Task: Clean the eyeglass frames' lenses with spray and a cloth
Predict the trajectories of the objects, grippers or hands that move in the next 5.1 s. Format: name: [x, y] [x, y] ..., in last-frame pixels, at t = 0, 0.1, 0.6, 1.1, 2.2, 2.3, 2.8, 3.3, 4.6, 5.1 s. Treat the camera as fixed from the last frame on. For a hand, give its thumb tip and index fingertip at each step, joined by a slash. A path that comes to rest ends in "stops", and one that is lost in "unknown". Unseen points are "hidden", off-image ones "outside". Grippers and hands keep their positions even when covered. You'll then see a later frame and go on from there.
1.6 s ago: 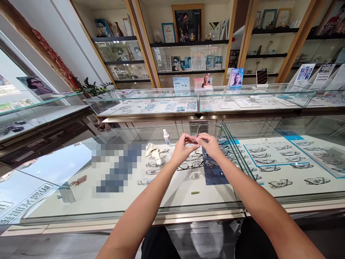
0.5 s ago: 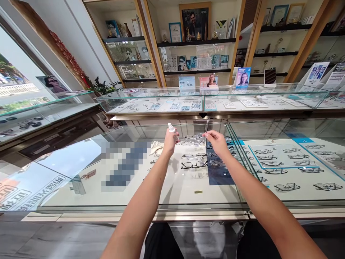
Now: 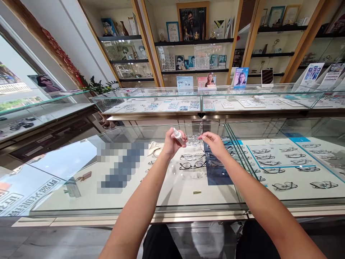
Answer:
thin-rimmed eyeglasses: [193, 138] [197, 134] [194, 139] [201, 133] [203, 134] [203, 134] [204, 134] [205, 133] [209, 128] [206, 131]
small white spray bottle: [177, 136] [181, 137] [186, 137] [193, 143] [173, 136] stops
cream cleaning cloth: [155, 149] [155, 149] [155, 149] [155, 149] [155, 149] [155, 149] [155, 153] [151, 134] [208, 147] [213, 154]
left hand: [172, 125]/[182, 139] [181, 129]/[185, 138] [189, 133]/[189, 141] [199, 143]/[194, 147] [176, 140]/[173, 136] [177, 140]/[173, 136] [156, 142]/[150, 139] [139, 128]/[140, 133] [197, 141]/[191, 143] [205, 144]/[199, 143]
right hand: [200, 136]/[200, 140] [199, 137]/[198, 141] [195, 142]/[194, 147] [202, 135]/[200, 139] [205, 134]/[202, 136] [205, 134]/[203, 136] [204, 134]/[203, 136] [205, 133]/[204, 136] [211, 129]/[208, 131] [209, 132]/[206, 135]

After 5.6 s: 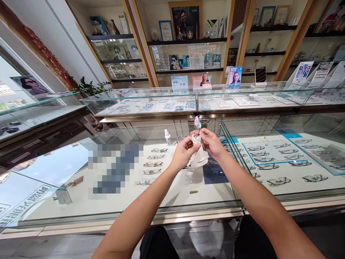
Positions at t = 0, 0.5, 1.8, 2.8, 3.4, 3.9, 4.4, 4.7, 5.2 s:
thin-rimmed eyeglasses: [198, 131] [198, 135] [197, 134] [196, 134] [196, 133] [196, 133] [202, 128] [195, 133] [188, 136]
cream cleaning cloth: [198, 153] [198, 151] [197, 148] [194, 151] [190, 152] [189, 151] [191, 141] [184, 143] [188, 146]
left hand: [204, 146]/[199, 142] [202, 144]/[202, 136] [195, 141]/[202, 135] [193, 138]/[199, 142] [191, 137]/[195, 143] [190, 136]/[193, 144] [184, 134]/[188, 141] [179, 129]/[182, 138] [188, 134]/[185, 136]
right hand: [200, 132]/[198, 136] [199, 133]/[198, 136] [201, 132]/[198, 134] [195, 137]/[192, 137] [193, 138]/[194, 140] [194, 137]/[194, 138] [203, 129]/[202, 130] [196, 138]/[197, 142] [192, 145]/[195, 148]

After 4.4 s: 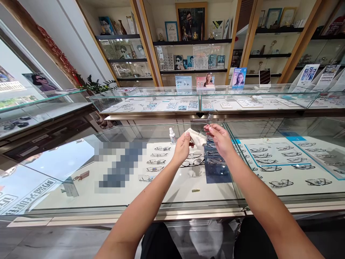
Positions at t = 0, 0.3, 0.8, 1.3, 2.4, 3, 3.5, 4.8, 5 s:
thin-rimmed eyeglasses: [207, 127] [200, 131] [193, 135] [194, 136] [195, 135] [195, 138] [194, 139] [192, 137] [193, 136]
cream cleaning cloth: [196, 139] [189, 141] [193, 144] [192, 146] [195, 146] [165, 135] [150, 147] stops
left hand: [189, 132]/[193, 139] [185, 127]/[186, 136] [194, 132]/[190, 134] [195, 134]/[193, 140] [198, 137]/[194, 139] [153, 118]/[157, 120] [165, 127]/[165, 127] [189, 133]/[188, 137] [189, 133]/[185, 138]
right hand: [209, 128]/[207, 129] [202, 136]/[202, 140] [197, 144]/[199, 146] [197, 146]/[201, 149] [199, 141]/[203, 146] [207, 135]/[208, 139] [208, 134]/[209, 136] [201, 138]/[204, 141] [202, 137]/[204, 141]

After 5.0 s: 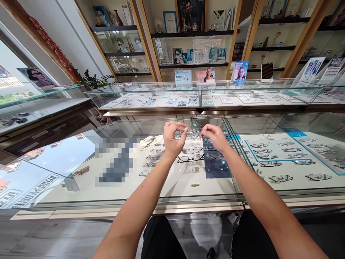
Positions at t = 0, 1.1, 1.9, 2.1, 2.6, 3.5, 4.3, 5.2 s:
thin-rimmed eyeglasses: [191, 131] [194, 132] [193, 124] [193, 126] [193, 124] [192, 127] [193, 122] [192, 122]
left hand: [187, 127]/[184, 133] [198, 136]/[192, 125] [187, 126]/[175, 120] [188, 126]/[175, 120] [187, 126]/[173, 118] [188, 127]/[176, 120] [188, 127]/[177, 121] [187, 126]/[174, 120]
right hand: [201, 132]/[203, 136] [204, 129]/[207, 132] [204, 127]/[207, 120] [203, 127]/[207, 119] [204, 126]/[209, 120] [205, 125]/[208, 120] [206, 126]/[210, 119] [208, 125]/[207, 120]

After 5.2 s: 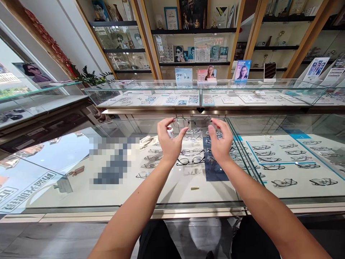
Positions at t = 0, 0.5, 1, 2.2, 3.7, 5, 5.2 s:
thin-rimmed eyeglasses: [194, 123] [193, 124] [193, 125] [193, 124] [189, 130] [192, 142] [194, 141]
left hand: [188, 127]/[174, 120] [189, 127]/[176, 120] [190, 129]/[175, 120] [188, 127]/[173, 121] [172, 120]/[173, 128] [188, 139]/[192, 141] [188, 138]/[193, 139]
right hand: [211, 126]/[210, 121] [211, 122]/[211, 123] [211, 122]/[212, 124] [209, 126]/[209, 127] [200, 132]/[200, 133] [192, 147]/[195, 148] [199, 140]/[199, 142]

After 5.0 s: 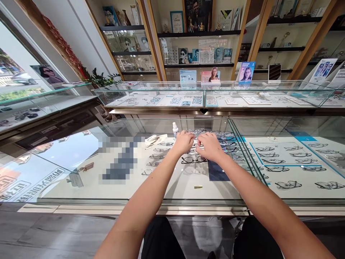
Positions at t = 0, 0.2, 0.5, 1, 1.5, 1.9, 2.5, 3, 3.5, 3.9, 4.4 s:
thin-rimmed eyeglasses: [196, 142] [198, 140] [199, 130] [202, 130] [202, 129] [202, 126] [207, 126] [206, 125] [204, 126] [202, 128] [206, 129]
left hand: [192, 139]/[196, 141] [193, 138]/[197, 139] [194, 133]/[200, 131] [201, 134]/[198, 130] [201, 133]/[199, 132] [200, 133]/[198, 132] [205, 136]/[202, 134] [199, 131]/[195, 130] [198, 130]/[194, 128] [203, 134]/[192, 130] [207, 137]/[197, 133]
right hand: [197, 146]/[199, 147] [203, 139]/[203, 141] [204, 135]/[206, 139] [202, 131]/[203, 136] [203, 131]/[204, 135] [215, 126]/[213, 129] [207, 129]/[212, 127] [213, 130]/[219, 123] [211, 131]/[211, 127] [202, 131]/[198, 131] [201, 132]/[201, 136]

